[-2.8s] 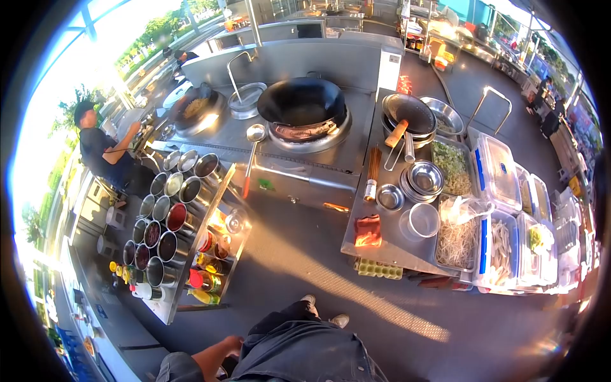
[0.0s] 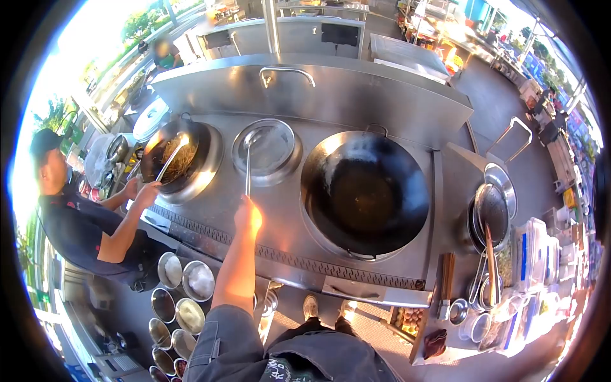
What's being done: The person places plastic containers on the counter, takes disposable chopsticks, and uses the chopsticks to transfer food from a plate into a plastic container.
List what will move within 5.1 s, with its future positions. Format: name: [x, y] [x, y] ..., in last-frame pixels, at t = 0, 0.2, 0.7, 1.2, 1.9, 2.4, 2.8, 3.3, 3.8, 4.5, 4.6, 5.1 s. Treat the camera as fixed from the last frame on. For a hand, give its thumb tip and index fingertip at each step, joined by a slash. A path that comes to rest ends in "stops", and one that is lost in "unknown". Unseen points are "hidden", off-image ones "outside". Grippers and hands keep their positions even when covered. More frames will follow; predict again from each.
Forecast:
long-handled metal ladle: [248, 172] [264, 175] [258, 159] [313, 138] [255, 181] [245, 234] [296, 286] [299, 279] [322, 296] hidden hidden hidden
left hand: [254, 203]/[244, 195] [272, 199]/[269, 199] [263, 191]/[255, 188] [302, 165]/[301, 166] [251, 204]/[250, 208] [249, 282]/[245, 275] [297, 331]/[292, 322] [299, 312]/[296, 305] [367, 317]/[367, 317] outside outside outside

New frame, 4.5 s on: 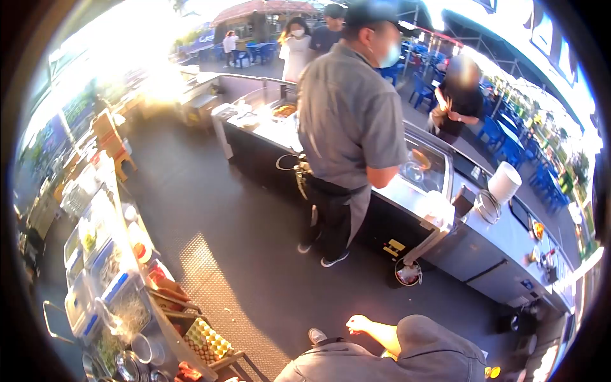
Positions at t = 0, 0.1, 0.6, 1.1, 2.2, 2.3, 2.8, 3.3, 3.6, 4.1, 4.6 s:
left hand: outside/[237, 378] [241, 364]/[241, 361] [256, 316]/[257, 316] [250, 281]/[250, 282] [247, 268]/[247, 270] [245, 270]/[244, 272] [246, 276]/[246, 281] [261, 277]/[259, 285] [278, 275]/[275, 282] [324, 270]/[323, 271] [366, 250]/[364, 252]
right hand: [345, 325]/[346, 328] [357, 319]/[358, 323] [364, 316]/[362, 318] [363, 318]/[360, 322] [351, 322]/[348, 325] [351, 323]/[348, 325] [354, 333]/[352, 334] [360, 346]/[358, 347] [375, 346]/[372, 346] [406, 320]/[403, 321] [433, 305]/[430, 306]

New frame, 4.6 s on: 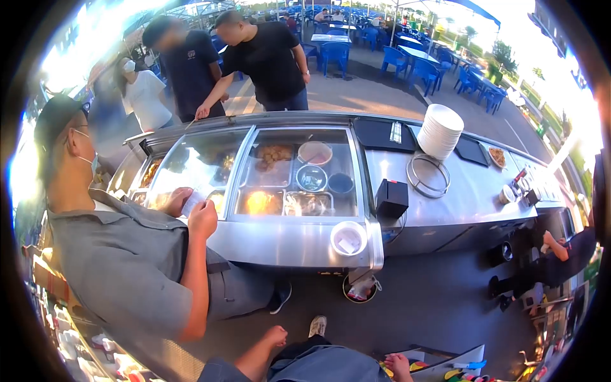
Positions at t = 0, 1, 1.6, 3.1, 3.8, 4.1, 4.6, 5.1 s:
left hand: [286, 333]/[286, 333] [318, 314]/[318, 316] [308, 306]/[309, 308] [349, 296]/[348, 298] [457, 242]/[455, 244] [478, 226]/[477, 227] [489, 204]/[487, 206] [500, 203]/[498, 205]
right hand: [392, 355]/[390, 355] [425, 311]/[424, 311] [419, 322]/[417, 322] [444, 315]/[441, 316] [483, 303]/[481, 304] [499, 287]/[497, 289] [520, 218]/[517, 219] [514, 198]/[510, 199]

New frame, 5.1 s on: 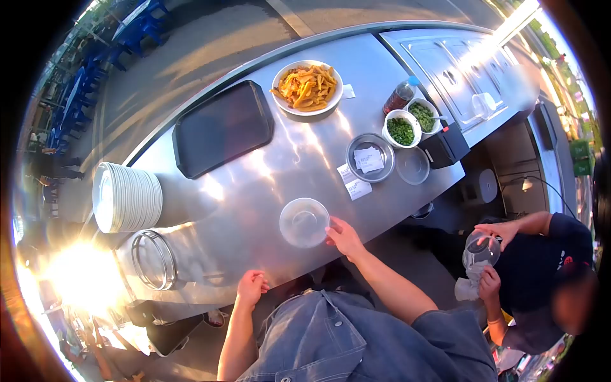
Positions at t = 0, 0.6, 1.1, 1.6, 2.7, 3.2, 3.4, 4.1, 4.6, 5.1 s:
clear round plastic container: [305, 223] [305, 222] [304, 223] [304, 222] [304, 222] [304, 222] [304, 222] [301, 214] [281, 177] [280, 175]
clear round plastic container: [481, 252] [481, 252] [481, 252] [481, 252] [481, 252] [481, 252] [481, 252] [350, 225] [326, 212] [323, 210]
left hand: [260, 275]/[262, 274] [288, 258]/[291, 254] [337, 252]/[338, 247] [280, 283]/[284, 278] [264, 271]/[269, 268] [275, 259]/[279, 257] [277, 254]/[281, 251] [290, 229]/[290, 221] [271, 193]/[271, 186] [266, 215]/[265, 209]
right hand: [329, 226]/[330, 217] [343, 261]/[340, 260] [351, 292]/[348, 290] [331, 298]/[328, 297] [387, 240]/[385, 238] [386, 205]/[388, 200] [382, 192]/[382, 188] [369, 231]/[369, 221] [347, 220]/[347, 211] [357, 221]/[353, 219]

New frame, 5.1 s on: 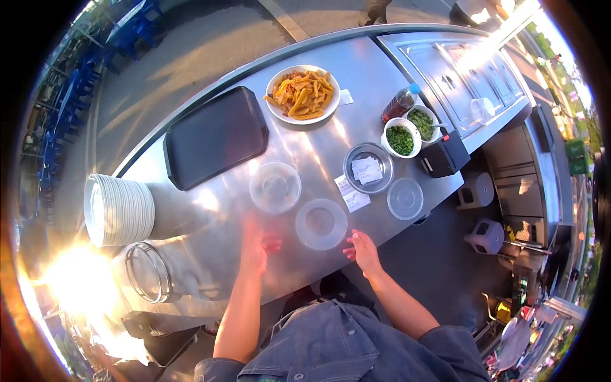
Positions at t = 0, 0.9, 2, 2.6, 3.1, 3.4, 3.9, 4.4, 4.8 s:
left hand: [261, 231]/[260, 223] [223, 304]/[228, 301] [239, 305]/[244, 302] [243, 306]/[248, 302] [244, 305]/[249, 301] [242, 304]/[247, 301] [242, 302]/[247, 299] [240, 301]/[244, 299] [236, 303]/[241, 300]
right hand: [355, 235]/[352, 232] [353, 297]/[353, 298] [360, 283]/[360, 285] [361, 276]/[360, 277] [358, 261]/[356, 260] [354, 255]/[352, 256] [343, 283]/[349, 293] [339, 326]/[351, 334] [336, 324]/[343, 332]

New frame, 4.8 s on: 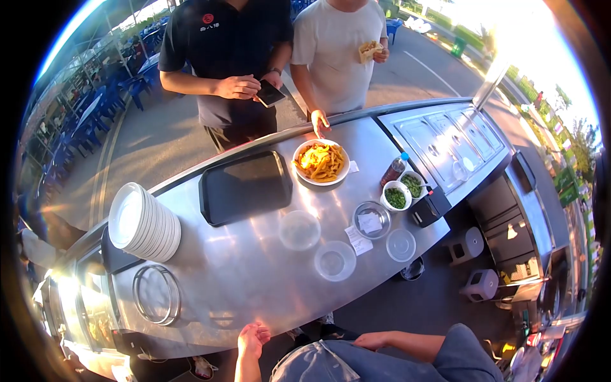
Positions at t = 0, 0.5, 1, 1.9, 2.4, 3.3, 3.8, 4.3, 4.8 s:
left hand: [254, 325]/[259, 324] [248, 327]/[251, 326] [249, 325]/[253, 324] [232, 358]/[235, 355] outside outside unknown
right hand: [348, 344]/[354, 354] [346, 350]/[345, 356] [345, 349]/[348, 357] [317, 321]/[322, 326] [270, 346]/[277, 345] outside outside outside unknown

